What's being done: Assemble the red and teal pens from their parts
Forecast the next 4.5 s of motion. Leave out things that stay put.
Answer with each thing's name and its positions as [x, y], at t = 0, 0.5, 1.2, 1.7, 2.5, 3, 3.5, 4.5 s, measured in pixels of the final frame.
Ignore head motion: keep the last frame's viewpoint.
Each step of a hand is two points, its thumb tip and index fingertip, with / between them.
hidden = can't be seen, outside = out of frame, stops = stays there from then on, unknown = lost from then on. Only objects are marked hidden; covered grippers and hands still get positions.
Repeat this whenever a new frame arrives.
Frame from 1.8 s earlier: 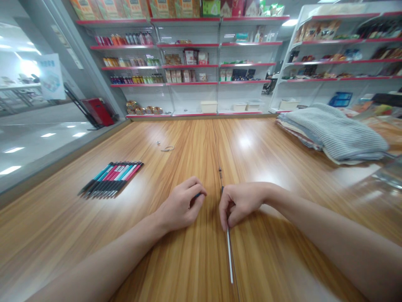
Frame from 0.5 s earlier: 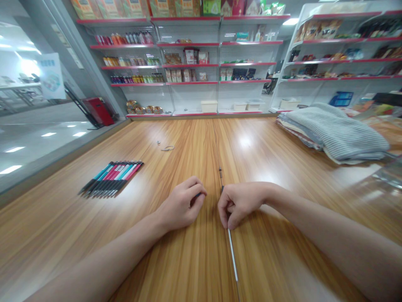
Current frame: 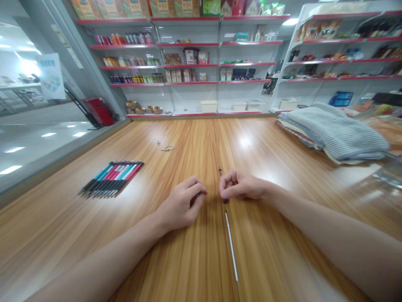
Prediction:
teal pen barrel: [197, 195] [200, 190] [228, 152] [227, 164] [208, 173] stops
left hand: [204, 196]/[209, 196] [203, 194]/[204, 187] [202, 192]/[200, 169] [205, 195]/[205, 174] [201, 191]/[211, 185] stops
right hand: [221, 196]/[223, 197] [214, 197]/[208, 189] [237, 155]/[239, 158] [234, 158]/[232, 157] [223, 164]/[219, 170] [223, 167]/[222, 174] [229, 165]/[227, 165] [230, 179]/[226, 180]

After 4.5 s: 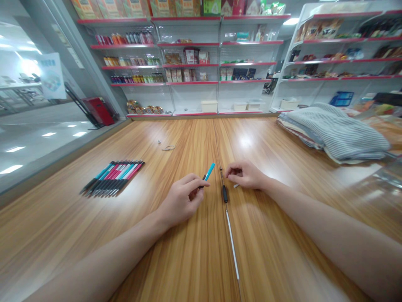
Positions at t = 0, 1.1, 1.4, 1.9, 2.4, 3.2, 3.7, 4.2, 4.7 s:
teal pen barrel: [209, 174] [208, 174] [209, 173] [209, 173] [214, 168] [208, 181] [198, 223] [198, 258] [187, 262]
small silver pen tip: [236, 186] [222, 182] [222, 182] [222, 181] [222, 181] hidden hidden hidden hidden
left hand: [203, 191]/[212, 186] [203, 191]/[212, 186] [202, 190]/[211, 186] [202, 191]/[211, 186] [203, 193]/[209, 171] [203, 187]/[204, 183] [202, 198]/[199, 211] [213, 235]/[218, 233] [217, 222]/[197, 226]
right hand: [231, 179]/[227, 180] [229, 181]/[222, 183] [228, 180]/[221, 183] [229, 174]/[221, 166] [223, 170]/[220, 167] [217, 185]/[213, 180] [212, 211]/[211, 200] [219, 183]/[220, 184] [219, 183]/[225, 187]

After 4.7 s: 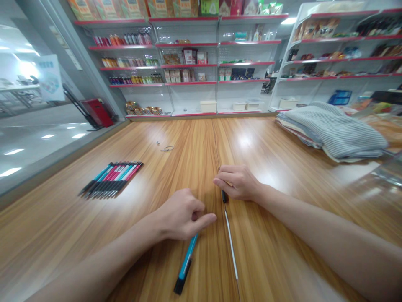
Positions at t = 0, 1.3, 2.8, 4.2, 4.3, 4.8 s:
teal pen barrel: [187, 263] [205, 244] [222, 244] stops
left hand: [216, 222]/[196, 226] [203, 223]/[216, 228] [213, 220]/[225, 223] [178, 174]/[166, 167] [173, 173]/[159, 168] [146, 166]/[121, 164]

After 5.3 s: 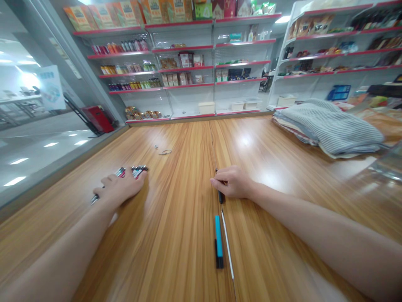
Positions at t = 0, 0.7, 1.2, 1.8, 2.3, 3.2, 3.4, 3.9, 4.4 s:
bunch of red and teal pens: [121, 183] [145, 180] [149, 182] [154, 184] [160, 183] [160, 184] [158, 185] stops
white pen with black grip: hidden hidden hidden hidden [177, 175] [183, 178] [182, 178] [199, 160] [196, 174]
left hand: [145, 172]/[130, 173] [159, 177]/[143, 171] unknown
right hand: [214, 182]/[226, 188] [213, 182]/[225, 188] [214, 182]/[225, 188] [214, 182]/[226, 189] [214, 182]/[226, 189] [214, 182]/[226, 188] [214, 182]/[225, 189] [210, 184]/[207, 176] [212, 181]/[214, 181]

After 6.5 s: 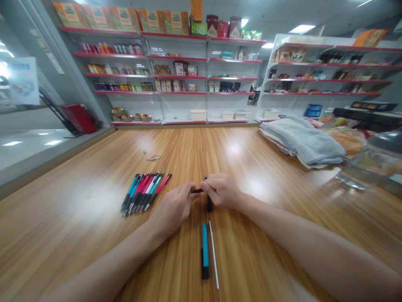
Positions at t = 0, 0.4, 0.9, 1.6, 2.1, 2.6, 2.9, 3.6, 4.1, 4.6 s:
white pen with black grip: [187, 194] [191, 195] [190, 199] [189, 197] [184, 199] [183, 199] [183, 199] [183, 200] [183, 200] [177, 201]
right hand: [203, 186]/[211, 194] [208, 185]/[218, 196] [209, 190]/[218, 198] [208, 190]/[216, 197] [207, 192]/[207, 194] [207, 193]/[206, 194] [206, 193]/[209, 195] [208, 194]/[207, 194] [208, 195]/[207, 192] [214, 183]/[213, 182]

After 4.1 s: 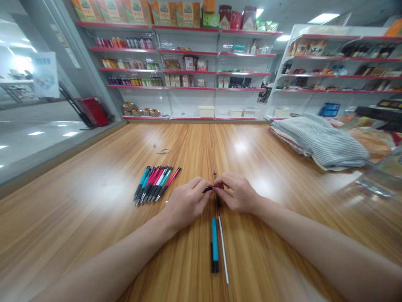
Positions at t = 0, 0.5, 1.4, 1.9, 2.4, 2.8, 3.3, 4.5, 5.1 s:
right hand: [218, 190]/[216, 188] [223, 179]/[222, 178] [224, 170]/[222, 172] [222, 172]/[219, 173] [221, 172]/[218, 170] [221, 173]/[217, 173] [221, 174]/[218, 174] [221, 173]/[216, 169] [220, 173]/[215, 169]

